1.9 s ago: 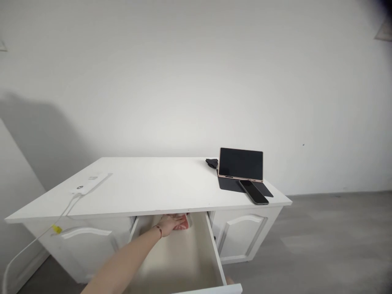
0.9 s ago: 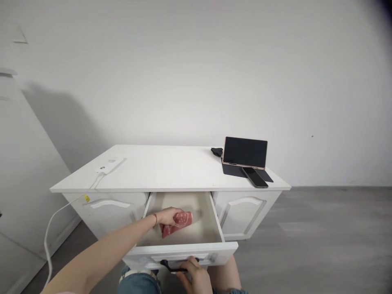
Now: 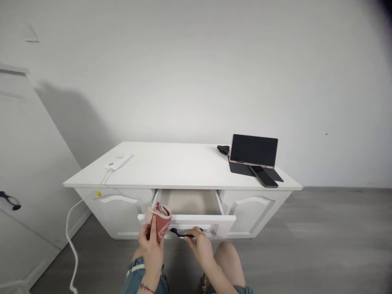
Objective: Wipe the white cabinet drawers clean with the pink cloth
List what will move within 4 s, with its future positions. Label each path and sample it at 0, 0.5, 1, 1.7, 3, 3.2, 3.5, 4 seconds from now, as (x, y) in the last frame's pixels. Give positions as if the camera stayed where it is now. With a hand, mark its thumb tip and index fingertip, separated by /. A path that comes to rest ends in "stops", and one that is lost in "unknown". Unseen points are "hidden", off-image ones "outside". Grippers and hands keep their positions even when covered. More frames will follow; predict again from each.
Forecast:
pink patterned cloth: (159, 221) (186, 218) (211, 216) (206, 221) (155, 214) (159, 214) (185, 214) (192, 214)
white drawer with black handle: (187, 217) (187, 213) (185, 212) (186, 209) stops
left hand: (160, 232)/(156, 216) (176, 230)/(183, 213) (207, 227)/(216, 215) (217, 234)/(219, 228) (150, 223)/(163, 218) (155, 223)/(168, 217) (185, 223)/(194, 216) (192, 224)/(199, 217)
right hand: (189, 236)/(185, 237) (192, 233)/(186, 226) (210, 245)/(207, 236) (213, 207)/(212, 202) stops

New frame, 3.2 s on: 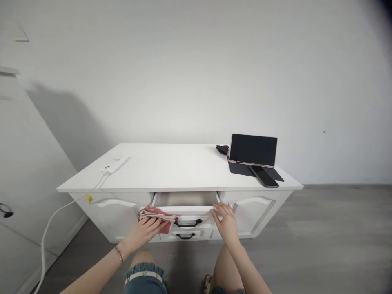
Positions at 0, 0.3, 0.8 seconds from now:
pink patterned cloth: (157, 219) (184, 218) (191, 217)
left hand: (154, 228)/(167, 222) (184, 228)/(194, 220) (192, 229)/(199, 220)

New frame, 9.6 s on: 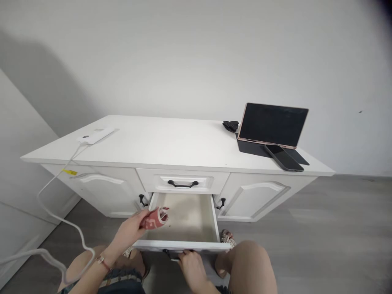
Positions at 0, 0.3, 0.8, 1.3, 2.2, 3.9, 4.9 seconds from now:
pink patterned cloth: (156, 218) (122, 234) (149, 226) (190, 225) (202, 232) hidden (141, 229)
white drawer with black handle: (183, 233) (181, 222) (181, 219) (180, 215) stops
left hand: (148, 226)/(154, 216) (124, 243)/(119, 241) (150, 233)/(145, 222) (183, 237)/(186, 227) (206, 230)/(204, 229) unknown
right hand: (183, 263)/(179, 263) (182, 243)/(179, 240) (182, 240)/(178, 234) (205, 238)/(198, 239) (221, 214)/(213, 217) (218, 213)/(213, 216) (199, 222)/(197, 220)

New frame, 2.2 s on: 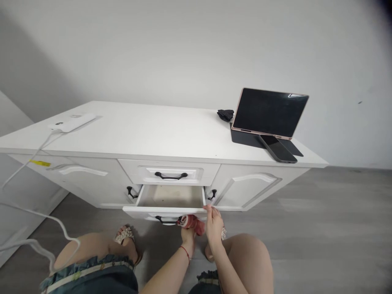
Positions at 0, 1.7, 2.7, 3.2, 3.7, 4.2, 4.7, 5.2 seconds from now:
pink patterned cloth: (191, 223) hidden (126, 222) (114, 238) (111, 242) (118, 284) outside outside
white drawer with black handle: (170, 207) (170, 207) (170, 207) (169, 204) (167, 196) stops
right hand: (210, 206)/(202, 209) (206, 206)/(202, 208) (186, 215)/(186, 212) (168, 219)/(162, 219) (168, 199)/(167, 199) unknown

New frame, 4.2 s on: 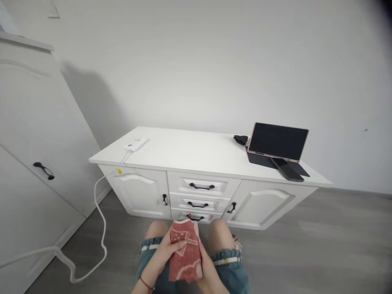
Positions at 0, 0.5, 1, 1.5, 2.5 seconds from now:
pink patterned cloth: (185, 251) (207, 280) (218, 281) (205, 235) (218, 248)
left hand: (185, 239)/(183, 227) (188, 258)/(204, 251) (196, 242)/(216, 246) (195, 219)/(206, 223) (199, 236)/(205, 230)

